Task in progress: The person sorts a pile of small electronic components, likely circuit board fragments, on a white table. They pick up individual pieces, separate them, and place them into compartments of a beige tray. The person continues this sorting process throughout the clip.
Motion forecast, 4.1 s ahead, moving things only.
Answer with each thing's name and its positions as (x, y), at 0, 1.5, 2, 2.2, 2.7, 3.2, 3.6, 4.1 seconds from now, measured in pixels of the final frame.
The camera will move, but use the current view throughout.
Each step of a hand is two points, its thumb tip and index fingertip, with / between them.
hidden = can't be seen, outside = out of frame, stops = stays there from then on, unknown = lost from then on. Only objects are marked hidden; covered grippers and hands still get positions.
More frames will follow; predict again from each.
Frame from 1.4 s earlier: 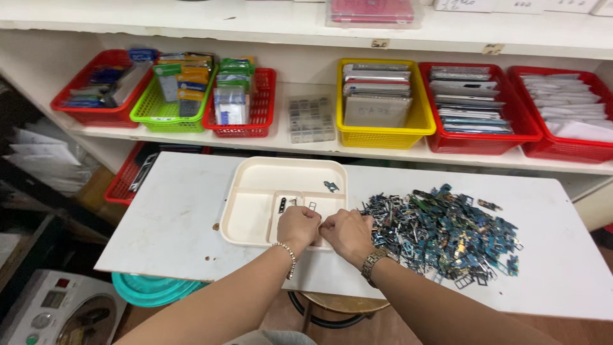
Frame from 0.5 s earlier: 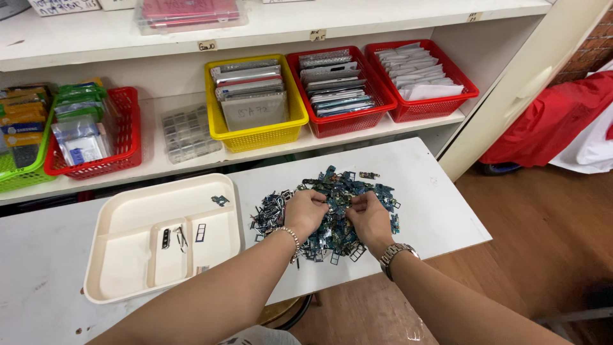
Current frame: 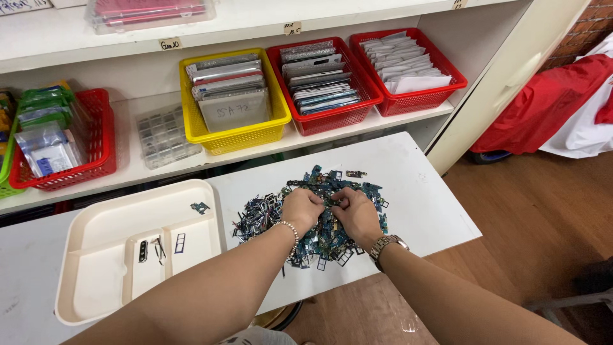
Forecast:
small dark green circuit board: hidden (250, 206) (183, 201) (185, 208) (196, 207) (188, 207) stops
small dark green circuit board: (334, 201) (252, 194) (206, 203) (205, 204) (204, 202) (197, 204) stops
left hand: (322, 207)/(321, 204) (243, 212)/(241, 209) (168, 219)/(161, 218) (171, 221)/(164, 220) (175, 219)/(171, 215) (279, 228)/(282, 226) (337, 244)/(343, 238) (330, 247)/(333, 233)
right hand: (334, 210)/(336, 199) (248, 202)/(247, 204) (186, 210)/(194, 199) (182, 211)/(187, 199) (180, 208)/(184, 200) (297, 221)/(299, 219) (358, 249)/(377, 237) (353, 243)/(369, 232)

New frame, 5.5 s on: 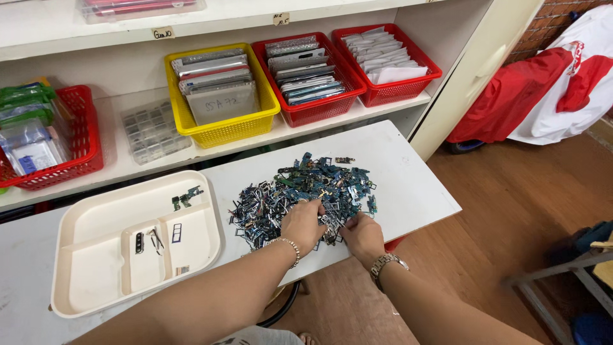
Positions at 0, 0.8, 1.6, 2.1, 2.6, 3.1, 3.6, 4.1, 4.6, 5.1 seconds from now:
white SIM tray frame: hidden hidden (339, 199) (277, 202) (191, 221) (167, 236) stops
thin metal SIM tray frame: hidden hidden (323, 201) (275, 215) (189, 238) (178, 238) (168, 238) stops
left hand: (324, 230)/(320, 215) (322, 228)/(318, 215) (321, 205)/(323, 204) (271, 208)/(272, 209) (182, 233)/(184, 232) (158, 243)/(163, 243) (215, 217)/(219, 224) (286, 221)/(288, 221) (171, 263)/(173, 256) (151, 275)/(157, 268)
right hand: (342, 231)/(350, 229) (330, 230)/(337, 230) (337, 205)/(335, 206) (281, 210)/(279, 208) (194, 230)/(195, 225) (164, 237)/(172, 235) (215, 214)/(220, 216) (296, 220)/(295, 223) (194, 260)/(193, 257) (173, 276)/(182, 263)

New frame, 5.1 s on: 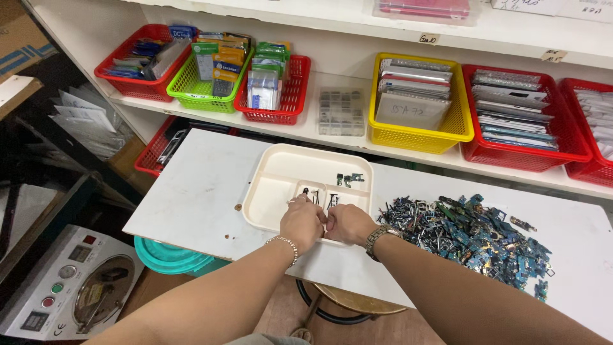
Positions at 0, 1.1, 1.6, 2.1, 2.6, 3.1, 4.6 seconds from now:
left hand: (317, 227)/(322, 225) (262, 196)/(264, 198) (350, 195)/(351, 199) (447, 225)/(446, 223) (456, 231)/(450, 223) (436, 218)/(435, 216) (435, 223)/(435, 219)
right hand: (327, 237)/(335, 230) (271, 204)/(273, 201) (357, 202)/(357, 201) (464, 239)/(464, 235) (472, 246)/(481, 238) (484, 241)/(495, 238) (459, 216)/(456, 216)

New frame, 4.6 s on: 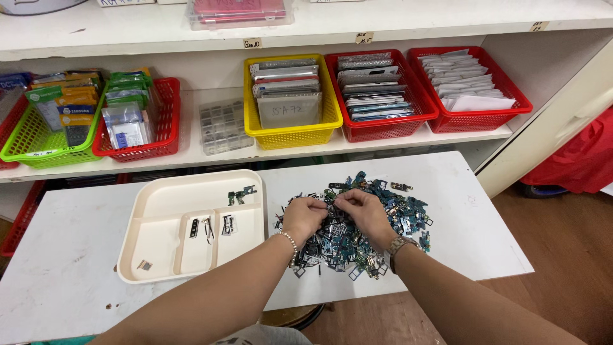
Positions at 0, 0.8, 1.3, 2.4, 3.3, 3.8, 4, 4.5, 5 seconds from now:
long green circuit board: hidden hidden hidden hidden hidden hidden hidden (329, 198) (275, 203)
black SIM tray frame: hidden (330, 205) (278, 212) hidden (156, 266) stops
left hand: (325, 213)/(325, 209) (324, 211)/(324, 210) (269, 217)/(271, 218) (148, 249)/(156, 252) (321, 213)/(323, 211) (328, 211)/(326, 205) (329, 209)/(327, 205) (326, 198)/(327, 200) (262, 205)/(264, 204)
right hand: (336, 202)/(335, 202) (337, 199)/(334, 199) (278, 210)/(279, 210) (152, 240)/(157, 238) (349, 214)/(350, 207) (336, 206)/(342, 197) (336, 205)/(344, 198) (336, 204)/(338, 198) (283, 209)/(283, 207)

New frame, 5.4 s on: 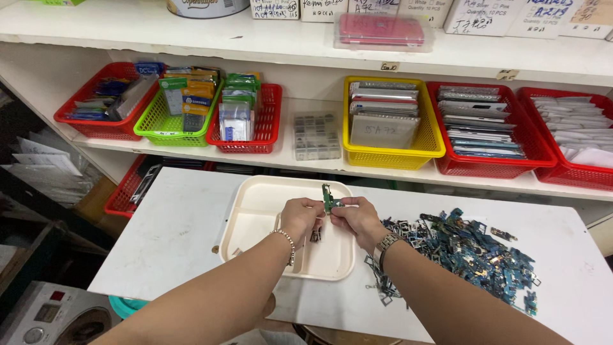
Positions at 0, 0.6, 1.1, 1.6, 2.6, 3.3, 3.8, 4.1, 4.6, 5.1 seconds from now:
long green circuit board: (329, 198) (281, 186) (246, 195) stops
small dark green circuit board: (321, 206) (321, 206) (321, 206) (321, 206) (320, 203) (336, 207) stops
left hand: (322, 208)/(323, 208) (259, 192)/(257, 189) (235, 208)/(239, 202) (277, 193)/(281, 192) (318, 206)/(318, 208) (327, 203)/(328, 201) (413, 237)/(414, 238) (445, 248)/(446, 244) (453, 251)/(450, 247) (438, 242)/(436, 238)
right hand: (334, 209)/(342, 202) (282, 190)/(284, 187) (246, 197)/(252, 194) (311, 186)/(313, 182) (327, 204)/(335, 196) (342, 203)/(345, 203) (447, 242)/(453, 238) (482, 272)/(492, 265) (479, 263)/(488, 264) (496, 256)/(499, 249)

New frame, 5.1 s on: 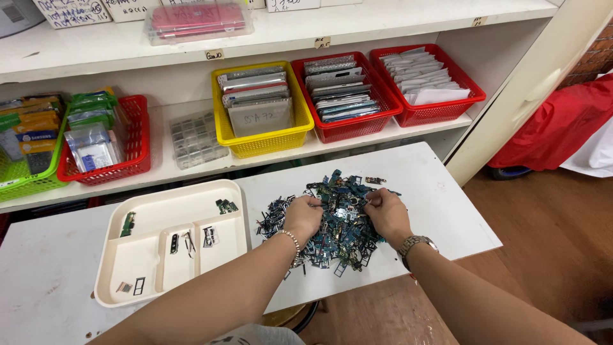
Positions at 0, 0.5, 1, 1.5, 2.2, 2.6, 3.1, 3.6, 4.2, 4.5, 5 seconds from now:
black SIM tray frame: (139, 286) (139, 286) (139, 286) (139, 286) (139, 286) (139, 286) (139, 286) (136, 264) (107, 248) stops
silver SIM tray frame: hidden hidden hidden (305, 196) (162, 239) (157, 238) (124, 240) stops
left hand: (320, 209)/(319, 206) (303, 222)/(303, 217) (308, 219)/(310, 213) (298, 207)/(300, 209) (132, 273)/(132, 264) (129, 275)/(132, 269) (106, 259)/(109, 259) (107, 265)/(106, 264) (103, 269)/(103, 259) (125, 248)/(124, 237) (253, 211)/(255, 207)
right hand: (366, 206)/(368, 199) (321, 222)/(327, 214) (327, 224)/(329, 214) (315, 196)/(311, 197) (163, 236)/(170, 238) (155, 237)/(162, 238) (124, 238)/(125, 235) (142, 263)/(141, 259) (120, 252)/(120, 250) (132, 238)/(131, 234) (285, 212)/(288, 207)

